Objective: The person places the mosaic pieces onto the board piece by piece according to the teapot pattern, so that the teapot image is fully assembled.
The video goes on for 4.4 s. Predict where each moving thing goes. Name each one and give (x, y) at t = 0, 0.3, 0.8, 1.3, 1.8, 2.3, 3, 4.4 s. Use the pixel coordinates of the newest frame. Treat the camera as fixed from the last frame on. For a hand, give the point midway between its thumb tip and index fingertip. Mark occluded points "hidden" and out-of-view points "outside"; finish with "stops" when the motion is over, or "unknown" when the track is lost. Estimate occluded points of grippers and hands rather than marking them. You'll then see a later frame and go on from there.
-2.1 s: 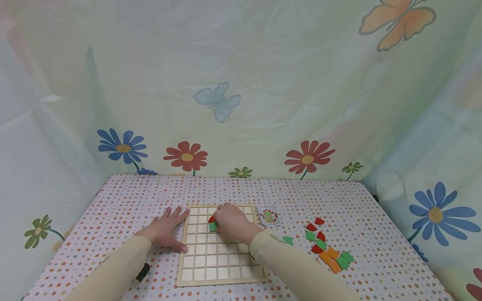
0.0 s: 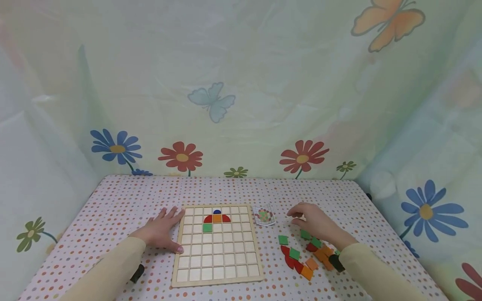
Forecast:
green square tile: (305, 235) (305, 235) (304, 235) (306, 234) (279, 221) (239, 224) (220, 226) (216, 227)
right hand: (300, 221) (313, 231) (316, 237) (318, 237) (293, 225) (252, 225) (233, 229) (229, 230)

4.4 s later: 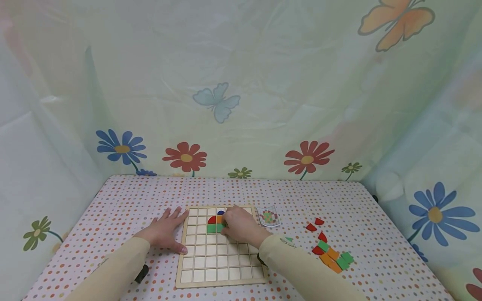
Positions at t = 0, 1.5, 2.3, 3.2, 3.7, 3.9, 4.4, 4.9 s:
green square tile: (289, 239) (289, 239) (289, 239) (288, 241) (283, 233) (271, 228) (241, 227) (232, 228)
right hand: (233, 231) (235, 226) (296, 227) (299, 244) (296, 236) (284, 231) (255, 229) (246, 229)

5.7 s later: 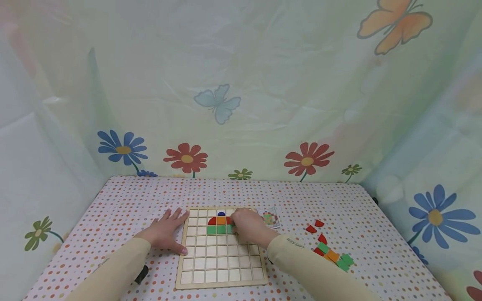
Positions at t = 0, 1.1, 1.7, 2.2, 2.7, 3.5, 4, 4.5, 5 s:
green square tile: (323, 247) (323, 247) (323, 247) (323, 247) (323, 248) (323, 247) (317, 240) (316, 241) (291, 233)
right hand: (243, 229) (255, 223) (313, 231) (333, 247) (333, 246) (332, 246) (328, 244) (328, 243) (303, 237)

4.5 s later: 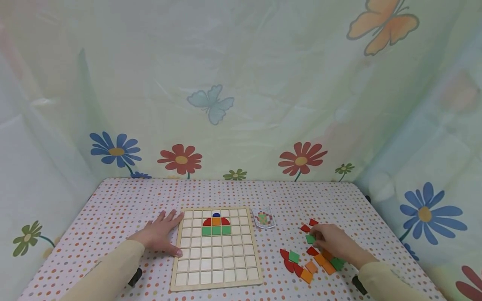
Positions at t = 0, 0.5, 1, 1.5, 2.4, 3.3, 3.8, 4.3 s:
green square tile: (310, 239) (286, 232) (240, 237) (221, 239) (215, 240) stops
right hand: (322, 241) (298, 236) (251, 238) (234, 242) (229, 243) (228, 242) (248, 234) (293, 231)

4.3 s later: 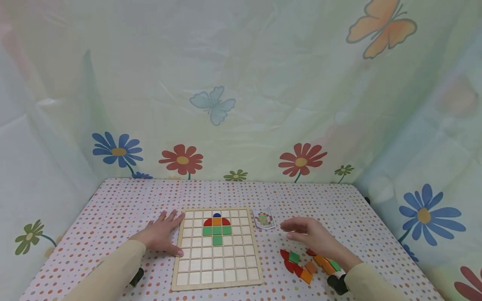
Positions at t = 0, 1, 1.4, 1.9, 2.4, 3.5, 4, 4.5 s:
light orange square tile: (311, 268) (311, 267) (311, 268) (298, 248) (261, 236) (211, 240) (206, 241) (206, 241)
right hand: (293, 231) (321, 267) (321, 268) (309, 250) (272, 237) (223, 243) (219, 246) (218, 243)

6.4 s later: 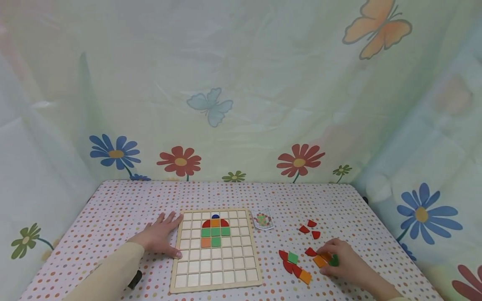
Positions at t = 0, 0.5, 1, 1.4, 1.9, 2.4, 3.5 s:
orange square tile: (319, 262) (316, 261) (315, 261) (291, 246) (254, 235) (236, 237) (227, 241)
right hand: (327, 262) (326, 263) (326, 261) (303, 249) (266, 236) (249, 238) (239, 244)

